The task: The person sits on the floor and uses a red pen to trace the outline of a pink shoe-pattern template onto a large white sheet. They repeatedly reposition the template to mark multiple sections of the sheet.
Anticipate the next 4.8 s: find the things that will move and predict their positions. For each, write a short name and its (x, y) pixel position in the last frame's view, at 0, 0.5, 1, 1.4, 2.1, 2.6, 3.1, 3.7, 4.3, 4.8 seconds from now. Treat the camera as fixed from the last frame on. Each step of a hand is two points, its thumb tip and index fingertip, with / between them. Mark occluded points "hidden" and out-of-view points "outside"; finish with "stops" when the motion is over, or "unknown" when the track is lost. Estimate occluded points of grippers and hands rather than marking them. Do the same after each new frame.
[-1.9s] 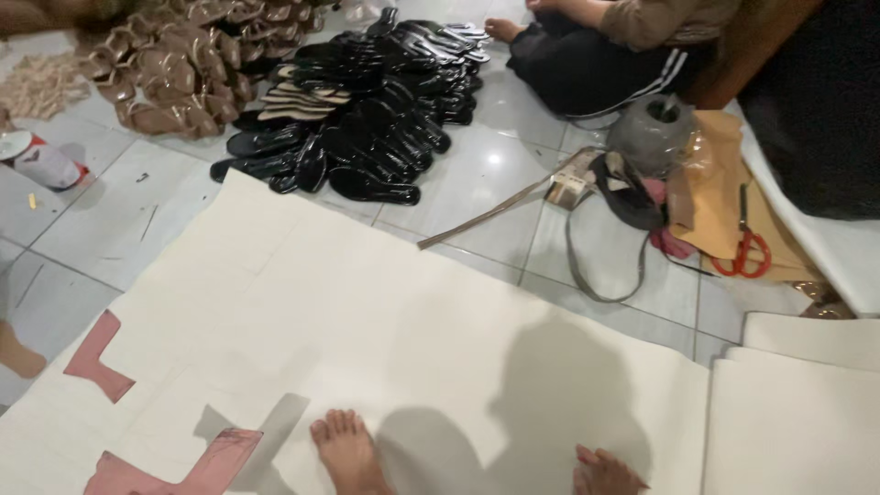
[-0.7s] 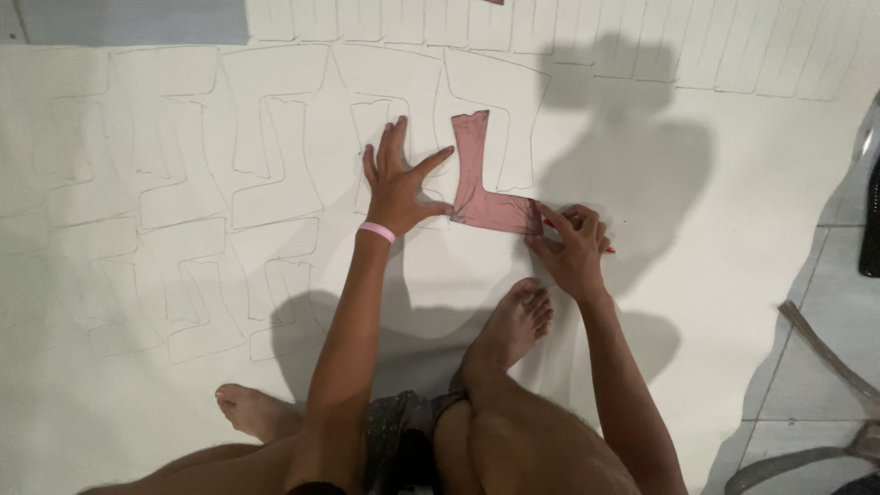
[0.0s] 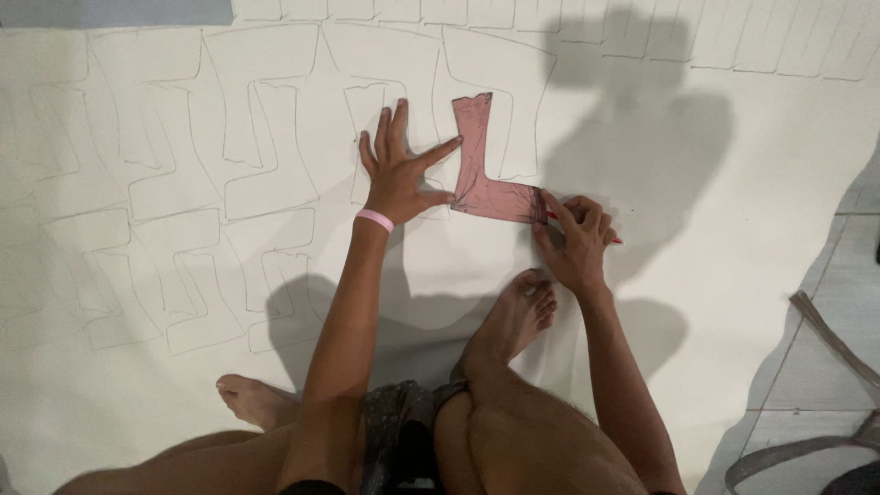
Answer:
pink L-shaped shoe template: (477, 187) (464, 181) (477, 185) (482, 191) (483, 187) (490, 189) (483, 144) (477, 159) (495, 197) (490, 203)
red pen: (583, 227) (585, 227) (589, 229) (588, 232) (592, 234) (603, 216) (485, 190) (482, 99) (524, 121) (571, 249)
left hand: (457, 206)/(459, 148) (449, 193)/(451, 137) (459, 199)/(462, 145) (460, 203)/(465, 150) (463, 202)/(468, 147) (474, 161)/(479, 136) (497, 189)/(519, 142) (466, 198)/(501, 149) (485, 176)/(485, 159) (489, 198)/(486, 205)
right hand: (537, 230)/(545, 198) (535, 230)/(543, 196) (540, 232)/(548, 199) (541, 235)/(548, 204) (543, 236)/(553, 201) (562, 221)/(577, 190) (489, 212)/(478, 208) (479, 107)/(468, 91) (522, 124)/(515, 117) (571, 259)/(567, 243)

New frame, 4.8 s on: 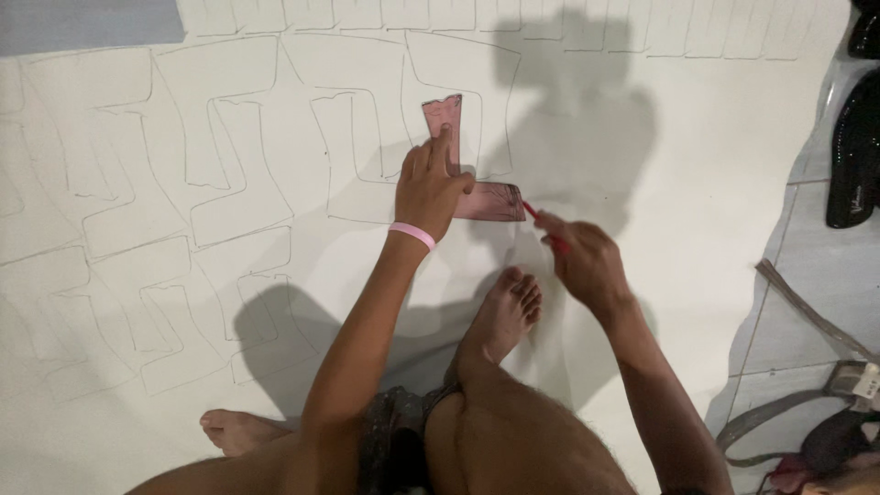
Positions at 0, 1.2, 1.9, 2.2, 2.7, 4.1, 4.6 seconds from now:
pink L-shaped shoe template: (465, 193) (436, 166) (600, 124) (597, 110) (596, 107) (598, 86) (598, 86)
red pen: (546, 228) (600, 245) (646, 210) (634, 193) (638, 186) (644, 176) (647, 175)
left hand: (462, 189)/(460, 196) (429, 203)/(415, 161) (558, 201)/(542, 143) (562, 192)/(540, 107) (565, 187)/(537, 101) (574, 182)/(542, 96) (576, 180)/(543, 95)
right hand: (546, 239)/(541, 223) (611, 246)/(596, 240) (599, 229)/(627, 192) (582, 209)/(602, 171) (584, 197)/(602, 162) (594, 190)/(608, 149) (594, 187)/(608, 149)

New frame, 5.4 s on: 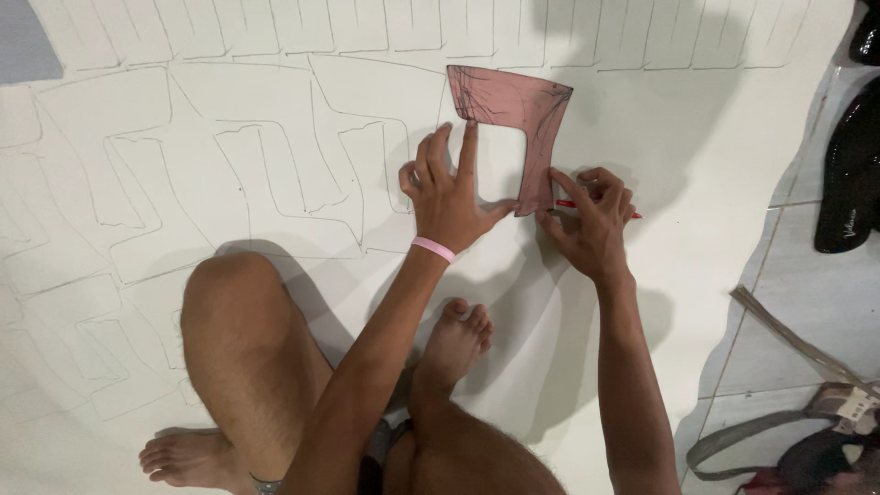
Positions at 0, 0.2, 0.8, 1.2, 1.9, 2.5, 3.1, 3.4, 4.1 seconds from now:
pink L-shaped shoe template: (532, 115) (532, 114) (533, 113) (533, 113) (535, 112) (534, 113) (487, 89) (477, 107) (531, 111)
red pen: (591, 209) (592, 208) (592, 208) (592, 208) (607, 184) (547, 202) (480, 127) (468, 78) (613, 109)
left hand: (516, 206)/(472, 127) (517, 205)/(472, 126) (520, 206)/(472, 127) (520, 205)/(473, 126) (556, 200)/(555, 160) (523, 199)/(541, 157) (549, 200)/(566, 148) (545, 194)/(549, 172) (535, 190)/(548, 167)
right hand: (541, 217)/(553, 177) (542, 218)/(553, 176) (543, 216)/(555, 175) (544, 216)/(556, 174) (574, 193)/(589, 154) (556, 221)/(535, 213) (497, 133)/(488, 121) (464, 88)/(458, 77) (613, 115)/(603, 96)

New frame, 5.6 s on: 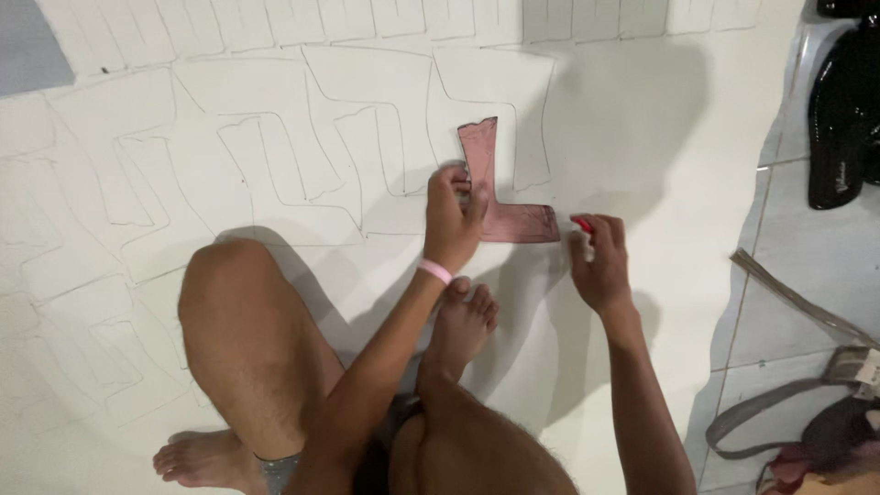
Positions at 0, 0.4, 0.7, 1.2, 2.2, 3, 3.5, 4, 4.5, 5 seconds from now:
pink L-shaped shoe template: (490, 210) (490, 207) (489, 202) (492, 199) (491, 200) (492, 202) (491, 202) (490, 201) (490, 201) (486, 171)
red pen: (584, 226) (580, 239) (576, 236) (579, 236) (577, 240) (577, 239) (575, 238) (574, 237) (573, 238) (530, 212)
left hand: (483, 187)/(463, 166) (470, 220)/(467, 164) (469, 219)/(469, 161) (470, 215)/(472, 157) (472, 219)/(475, 159) (474, 220)/(474, 161) (473, 221)/(473, 161) (475, 227)/(472, 158) (472, 224)/(471, 157) (483, 215)/(490, 206)
right hand: (575, 234)/(577, 217) (544, 242)/(564, 212) (540, 238)/(561, 210) (538, 237)/(560, 210) (540, 238)/(563, 210) (540, 236)/(563, 211) (542, 237)/(562, 213) (538, 236)/(559, 212) (535, 233)/(559, 209) (517, 221)/(498, 197)

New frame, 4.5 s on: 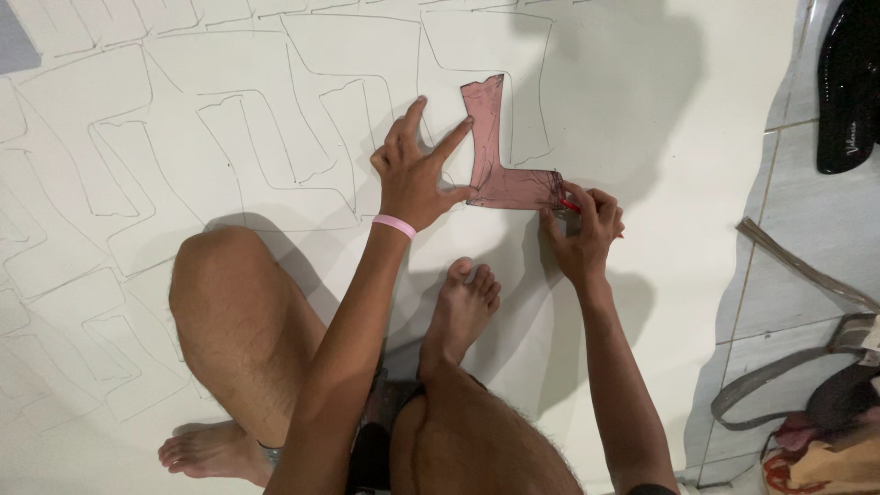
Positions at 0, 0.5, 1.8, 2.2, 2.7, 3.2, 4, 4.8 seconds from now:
pink L-shaped shoe template: (491, 175) (486, 143) (486, 162) (492, 130) (493, 146) (494, 171) (494, 174) (561, 108)
red pen: (579, 210) (534, 184) (494, 100) (517, 71) (532, 181) (596, 231) (634, 255) (722, 442)
left hand: (473, 200)/(470, 128) (485, 190)/(491, 181) (507, 181)/(509, 149) (510, 173)/(510, 145) (501, 193)/(507, 194) (504, 197)/(507, 191) (477, 196)/(504, 156) (596, 118)/(552, 82)
right hand: (539, 207)/(564, 180) (520, 194)/(500, 169) (488, 114)/(505, 116) (513, 74)/(506, 63) (533, 174)/(514, 155) (594, 231)/(588, 221) (641, 255)/(629, 241) (733, 440)/(717, 422)

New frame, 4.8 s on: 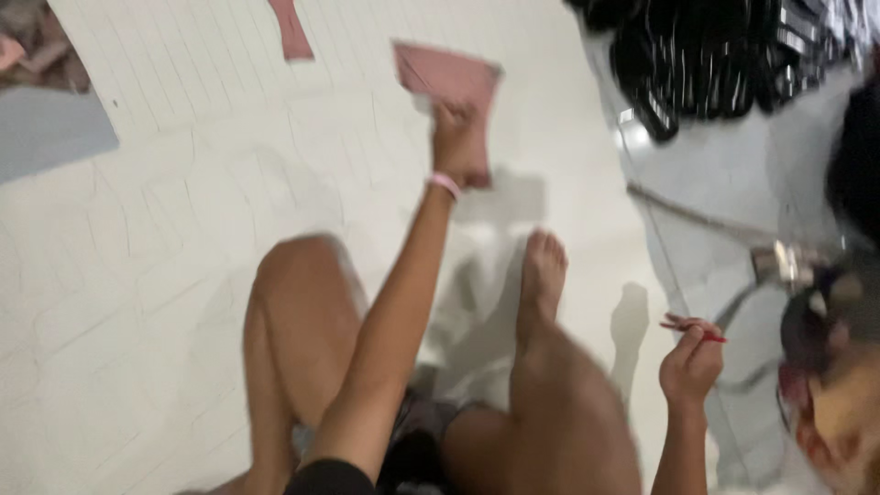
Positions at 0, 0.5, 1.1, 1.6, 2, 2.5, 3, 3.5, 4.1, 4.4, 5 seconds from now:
pink L-shaped shoe template: (467, 94) (498, 122) (494, 113) (493, 114) (493, 119) (495, 112) (495, 109) stops
red pen: (694, 331) (566, 184) (551, 149) (553, 151) (553, 151) (553, 149) (555, 147) (555, 147) (555, 145) (558, 123) (522, 138)
left hand: (485, 85)/(459, 86) (502, 172)/(463, 122) (505, 166)/(459, 123) (507, 166)/(459, 121) (461, 141)/(438, 126) (507, 161)/(457, 118) (511, 160)/(456, 120) (510, 159)/(457, 119) (514, 162)/(459, 118) (528, 144)/(518, 125) (526, 153)/(520, 133)
right hand: (700, 322)/(683, 318) (535, 205)/(545, 164) (525, 177)/(522, 145) (524, 179)/(520, 150) (524, 179)/(521, 150) (526, 177)/(522, 147) (529, 172)/(524, 141) (530, 170)/(525, 140) (530, 169)/(525, 139) (548, 138)/(544, 110) (536, 139)/(528, 145)

